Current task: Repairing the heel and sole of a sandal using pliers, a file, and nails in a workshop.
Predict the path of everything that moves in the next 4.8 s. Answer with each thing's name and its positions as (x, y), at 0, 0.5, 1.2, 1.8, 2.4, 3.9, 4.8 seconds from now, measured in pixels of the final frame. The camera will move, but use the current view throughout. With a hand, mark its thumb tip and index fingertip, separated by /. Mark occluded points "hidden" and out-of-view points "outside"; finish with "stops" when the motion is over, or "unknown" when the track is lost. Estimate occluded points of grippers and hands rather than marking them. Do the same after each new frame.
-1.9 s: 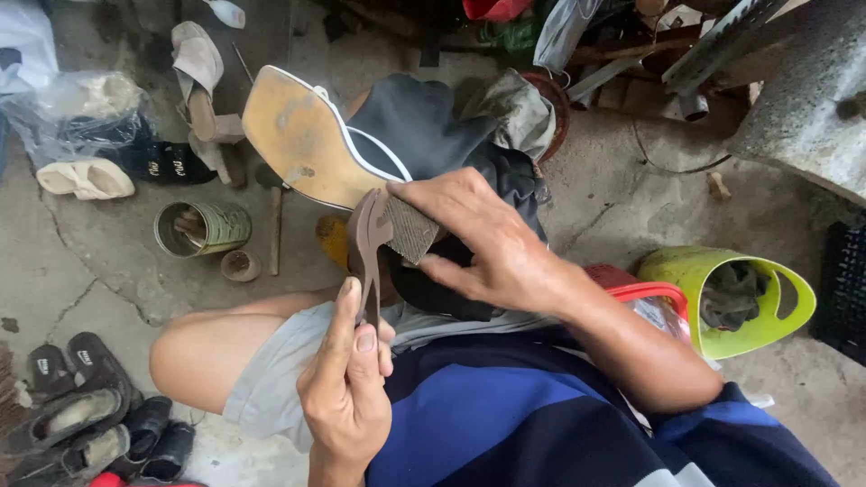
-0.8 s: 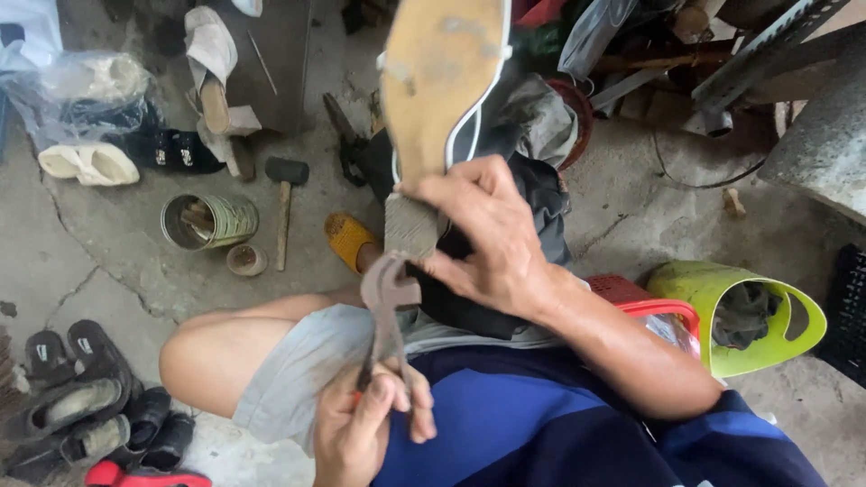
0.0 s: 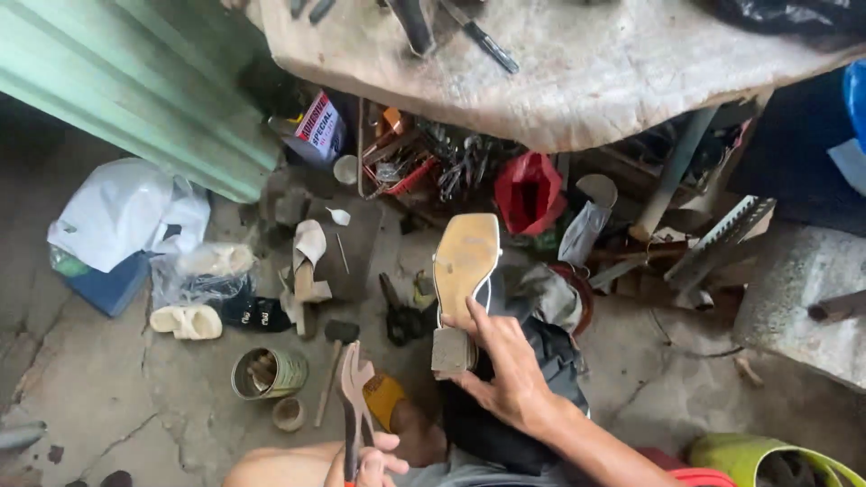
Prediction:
white-strapped block-heel sandal with tan sole: (463, 287) (475, 276) (479, 272) (486, 264) (441, 276) (428, 293) (426, 301)
cobbler's hammer pliers with orange grip: (355, 403) (363, 413) (409, 420) (361, 324) (432, 440) (456, 471) (463, 382)
left hand: (371, 450)/(386, 442) (372, 446)/(395, 466) (416, 448)/(434, 453) (367, 333)/(382, 353) (416, 477)/outside outside (454, 431)/(458, 393)
right hand: (446, 369)/(477, 302) (452, 365)/(485, 295) (460, 364)/(481, 304) (467, 347)/(502, 277) (446, 360)/(458, 308) (464, 376)/(473, 312) (479, 378)/(474, 332)

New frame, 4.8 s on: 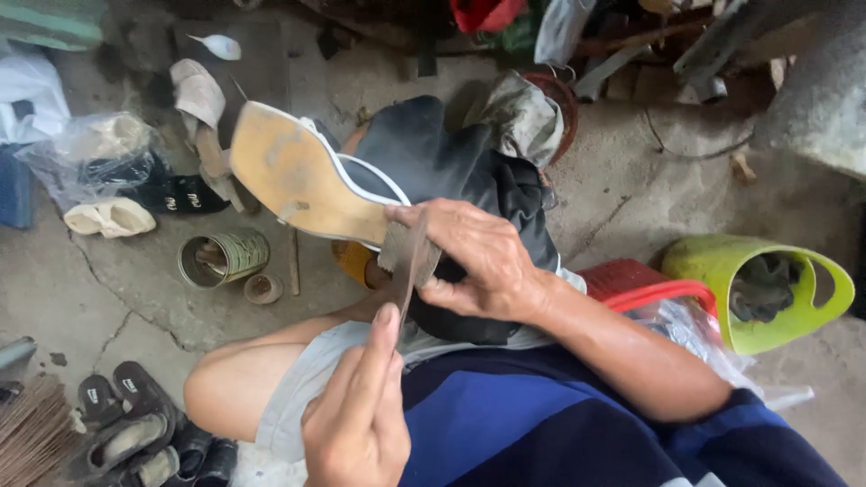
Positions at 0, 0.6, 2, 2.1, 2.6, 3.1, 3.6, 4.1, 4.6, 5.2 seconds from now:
white-strapped block-heel sandal with tan sole: (322, 187) (321, 194) (413, 157) (393, 145) (372, 159) (361, 146) (344, 164) (313, 187) (332, 172) (321, 162)
cobbler's hammer pliers with orange grip: (409, 275) (394, 285) (279, 139) (261, 129) (271, 140) stops
dark-handled cutting pliers: hidden hidden hidden hidden hidden outside (73, 208) (256, 402) (318, 356) (325, 318)
left hand: (392, 357)/(388, 316) (387, 375)/(376, 340) (294, 156)/(269, 149) (273, 149)/(247, 134) outside outside (112, 272)/(170, 229) (263, 439)/(300, 428) (333, 378)/(345, 365) (327, 349)/(321, 326)
right hand: (418, 286)/(407, 218) (415, 267)/(402, 213) (468, 212)/(500, 133) (460, 215)/(491, 134) (437, 239)/(446, 161) (435, 207)/(434, 148) (406, 259)/(399, 178) (370, 311)/(353, 234) (356, 298)/(346, 229) (352, 282)/(336, 215)

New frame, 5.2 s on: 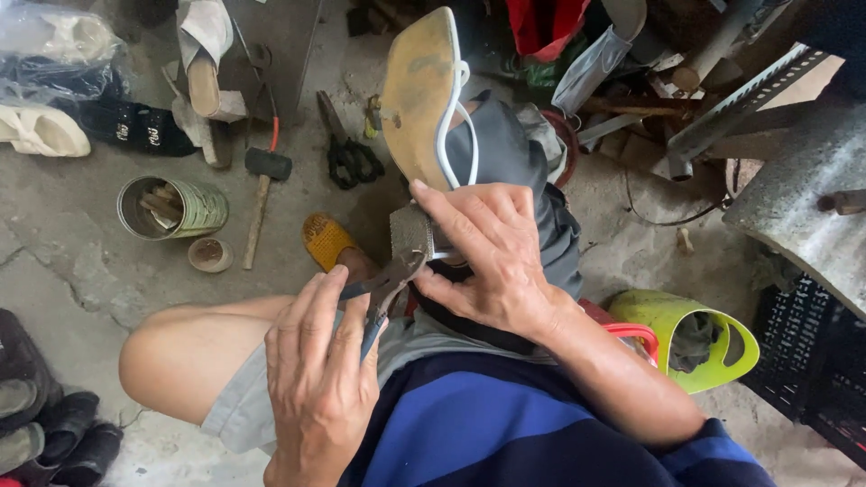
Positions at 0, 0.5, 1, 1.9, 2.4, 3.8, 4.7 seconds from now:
white-strapped block-heel sandal with tan sole: (421, 129) (408, 128) (394, 142) (463, 89) (498, 90) (458, 126) (423, 133)
dark-handled cutting pliers: (383, 289) (376, 281) (391, 248) (423, 180) (436, 175) (296, 97) (285, 75)
left hand: (371, 323)/(364, 299) (374, 304)/(361, 303) (379, 278)/(372, 256) (428, 191)/(430, 196) (439, 183)/(437, 194) (305, 105)/(283, 109) (235, 256)/(192, 255)
right hand: (412, 258)/(421, 186) (406, 251)/(404, 183) (397, 240)/(377, 177) (427, 178)/(439, 129) (463, 163)/(473, 122) (503, 213)/(533, 166) unknown

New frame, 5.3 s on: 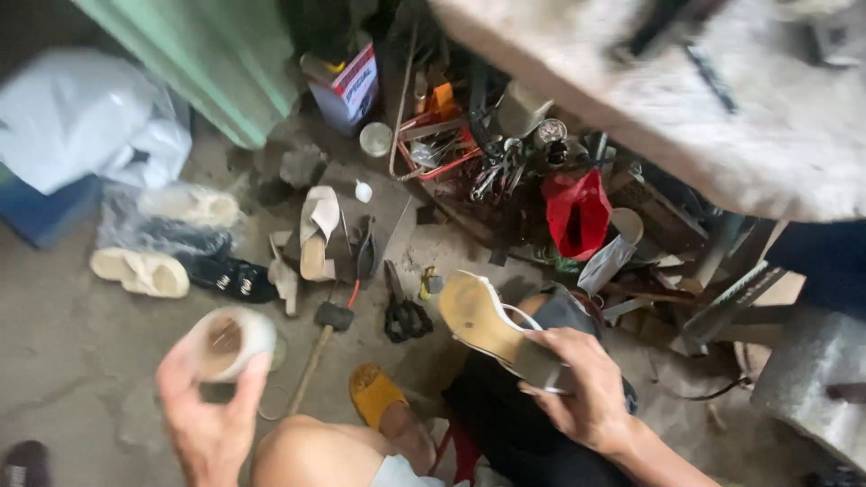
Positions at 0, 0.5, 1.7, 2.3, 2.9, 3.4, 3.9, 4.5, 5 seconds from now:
white-strapped block-heel sandal with tan sole: (501, 329) (590, 353) (570, 331) (572, 334) (567, 333) (576, 332) (599, 324) (568, 356) (558, 369)
small plastic cup of nails: (227, 344) (727, 191) (845, 109) (845, 109) (845, 109) (845, 109) (845, 109) hidden hidden
left hand: (266, 363)/(200, 341) (711, 240)/(693, 148) (725, 110)/(705, 129) (739, 114)/(724, 123) (736, 121)/(735, 117) (786, 96)/(783, 96) (834, 185)/(788, 213) (629, 391)/(628, 387) (639, 399)/(637, 397)
right hand: (527, 388)/(540, 339) (619, 401)/(607, 343) (628, 396)/(582, 344) (628, 399)/(583, 344) (624, 400)/(583, 345) (627, 392)/(594, 344) (649, 387)/(618, 334) (652, 417)/(651, 371) (645, 413)/(641, 402)

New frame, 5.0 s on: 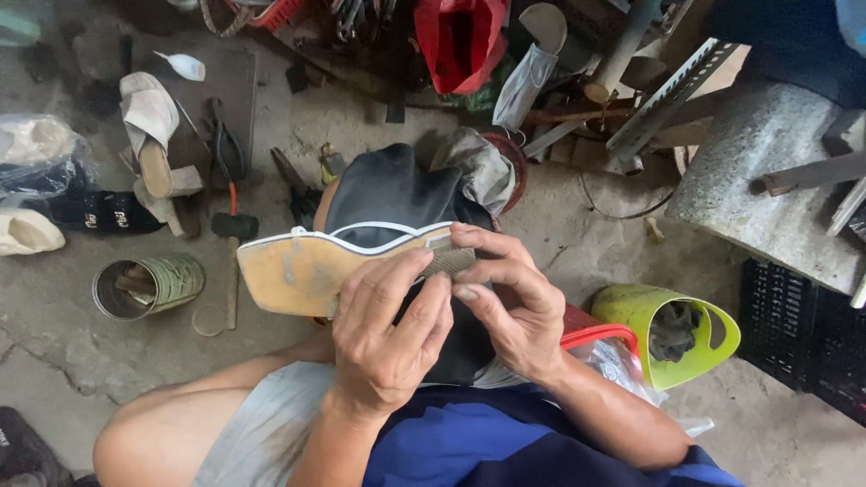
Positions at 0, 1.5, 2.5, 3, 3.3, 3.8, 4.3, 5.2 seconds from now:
white-strapped block-heel sandal with tan sole: (341, 271) (365, 279) (324, 335) (336, 307) (339, 301) (338, 301) (328, 284) (366, 223)
small nail: hidden (450, 242) (456, 273) hidden hidden hidden hidden hidden
left hand: (442, 283)/(443, 279) (359, 329)/(330, 255) (321, 385)/(300, 324) (326, 348)/(317, 296) (328, 353)/(319, 292) (324, 343)/(321, 290) (302, 339)/(298, 286) (228, 237)/(223, 229)
right hand: (466, 291)/(463, 279) (470, 240)/(465, 239) (476, 276)/(465, 269) (453, 256)/(441, 258) (457, 252)/(444, 254) (459, 256)/(444, 257) (441, 277)/(422, 272) (433, 267)/(434, 257)

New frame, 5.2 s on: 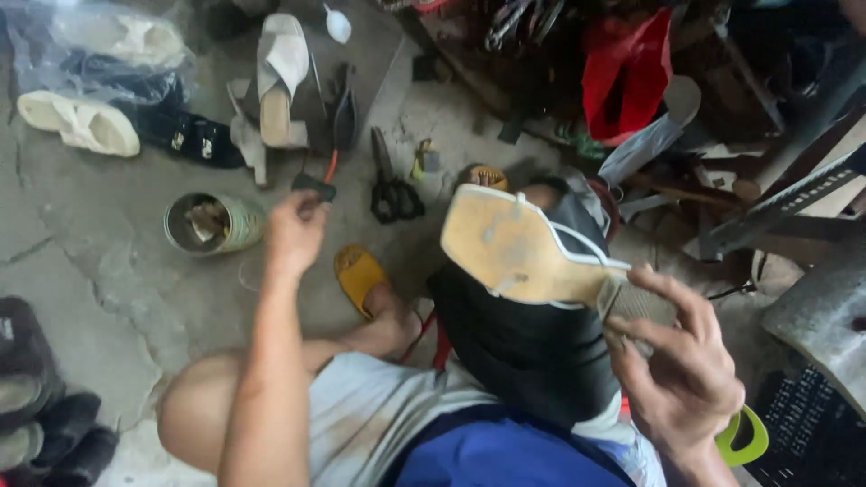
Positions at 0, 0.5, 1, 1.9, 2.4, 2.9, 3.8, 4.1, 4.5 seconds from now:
white-strapped block-heel sandal with tan sole: (541, 260) (553, 264) (572, 262) (554, 290) (564, 288) (554, 285) (510, 281) (483, 259) (496, 269)
cobbler's hammer pliers with orange grip: (334, 146) (334, 146) (363, 192) (512, 433) (593, 438) (589, 463) (537, 447) (562, 430) (543, 465)
left hand: (323, 206)/(318, 195) (337, 171)/(312, 143) (280, 140)/(274, 125) outside/(445, 430) outside/(530, 450) outside/(532, 459) outside/(471, 456) outside/(485, 456) outside/(477, 475)
right hand: (608, 328)/(617, 320) (620, 335)/(623, 330) (643, 332)/(648, 350) (604, 355)/(606, 353) (611, 354)/(611, 353) (606, 357)/(607, 357) (567, 358)/(580, 330) (545, 339)/(579, 302) (556, 349)/(580, 314)

